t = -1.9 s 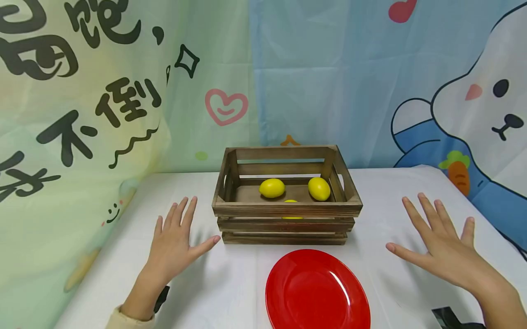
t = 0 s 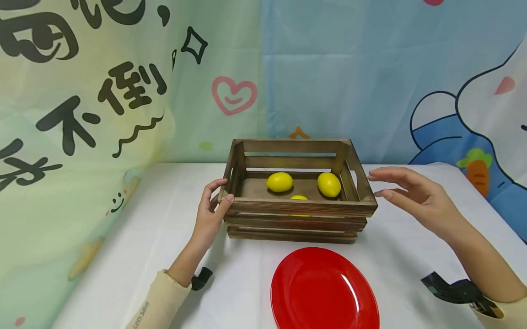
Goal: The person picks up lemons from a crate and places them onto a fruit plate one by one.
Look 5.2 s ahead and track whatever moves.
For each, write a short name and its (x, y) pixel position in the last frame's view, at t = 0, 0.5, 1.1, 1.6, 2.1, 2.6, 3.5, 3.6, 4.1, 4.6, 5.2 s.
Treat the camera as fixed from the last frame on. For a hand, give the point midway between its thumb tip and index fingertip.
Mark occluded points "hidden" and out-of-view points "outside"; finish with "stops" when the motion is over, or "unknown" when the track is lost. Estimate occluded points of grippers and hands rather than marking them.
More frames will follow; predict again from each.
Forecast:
right hand: (383, 185) (366, 179) (339, 178) (326, 187) (320, 189) (325, 192) (306, 177) (305, 179) (299, 182) (304, 191) (306, 199)

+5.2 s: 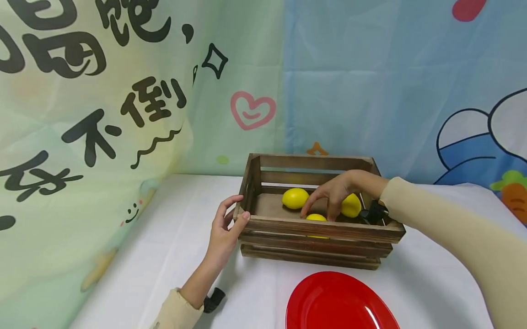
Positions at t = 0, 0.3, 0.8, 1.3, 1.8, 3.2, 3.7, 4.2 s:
yellow lemon: (316, 226) (316, 226) (317, 225) (321, 226) (325, 226) (316, 215) (276, 224) (276, 224)
right hand: (323, 217) (325, 219) (325, 221) (327, 222) (331, 226) (324, 215) (325, 206) (318, 209)

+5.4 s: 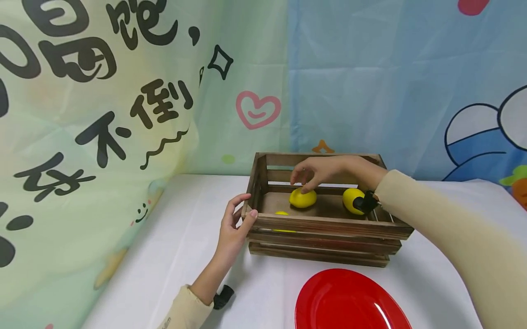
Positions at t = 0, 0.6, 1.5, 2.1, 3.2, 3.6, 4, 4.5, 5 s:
yellow lemon: (303, 197) (303, 197) (308, 205) (303, 191) (317, 173) (335, 189) (350, 237) (361, 319) outside
right hand: (306, 187) (304, 190) (311, 205) (307, 190) (318, 172) (336, 187) (350, 235) (360, 316) outside

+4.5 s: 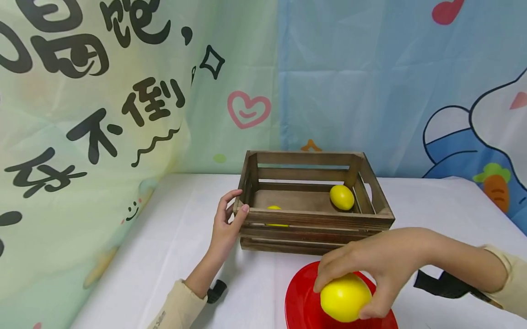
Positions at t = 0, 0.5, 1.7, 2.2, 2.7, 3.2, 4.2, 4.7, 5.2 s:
yellow lemon: (346, 298) (345, 326) (335, 316) stops
right hand: (345, 299) outside (339, 327) (331, 277) (318, 217) (306, 176) (285, 175) (280, 204) (283, 212)

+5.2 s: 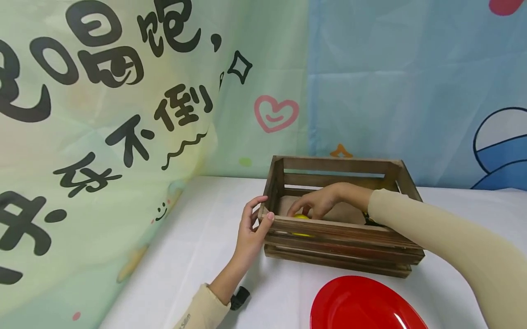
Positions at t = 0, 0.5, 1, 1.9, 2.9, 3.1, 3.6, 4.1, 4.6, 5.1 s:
yellow lemon: (302, 225) (300, 225) (304, 224) (307, 210) (310, 190) (316, 188) (339, 211) (353, 252) (380, 309) (397, 328)
right hand: (308, 220) (307, 224) (311, 226) (313, 214) (315, 193) (320, 191) (345, 215) (361, 259) (390, 317) outside

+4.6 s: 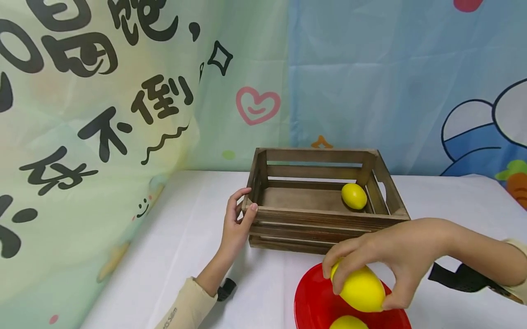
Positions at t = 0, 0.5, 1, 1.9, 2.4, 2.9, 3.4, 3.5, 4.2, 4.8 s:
yellow lemon: (359, 287) (375, 304) (376, 307) (373, 307) (370, 303) stops
right hand: (369, 293) (375, 310) (374, 312) (370, 311) (372, 302) (397, 258) (382, 184) (378, 176) (356, 186) (348, 191)

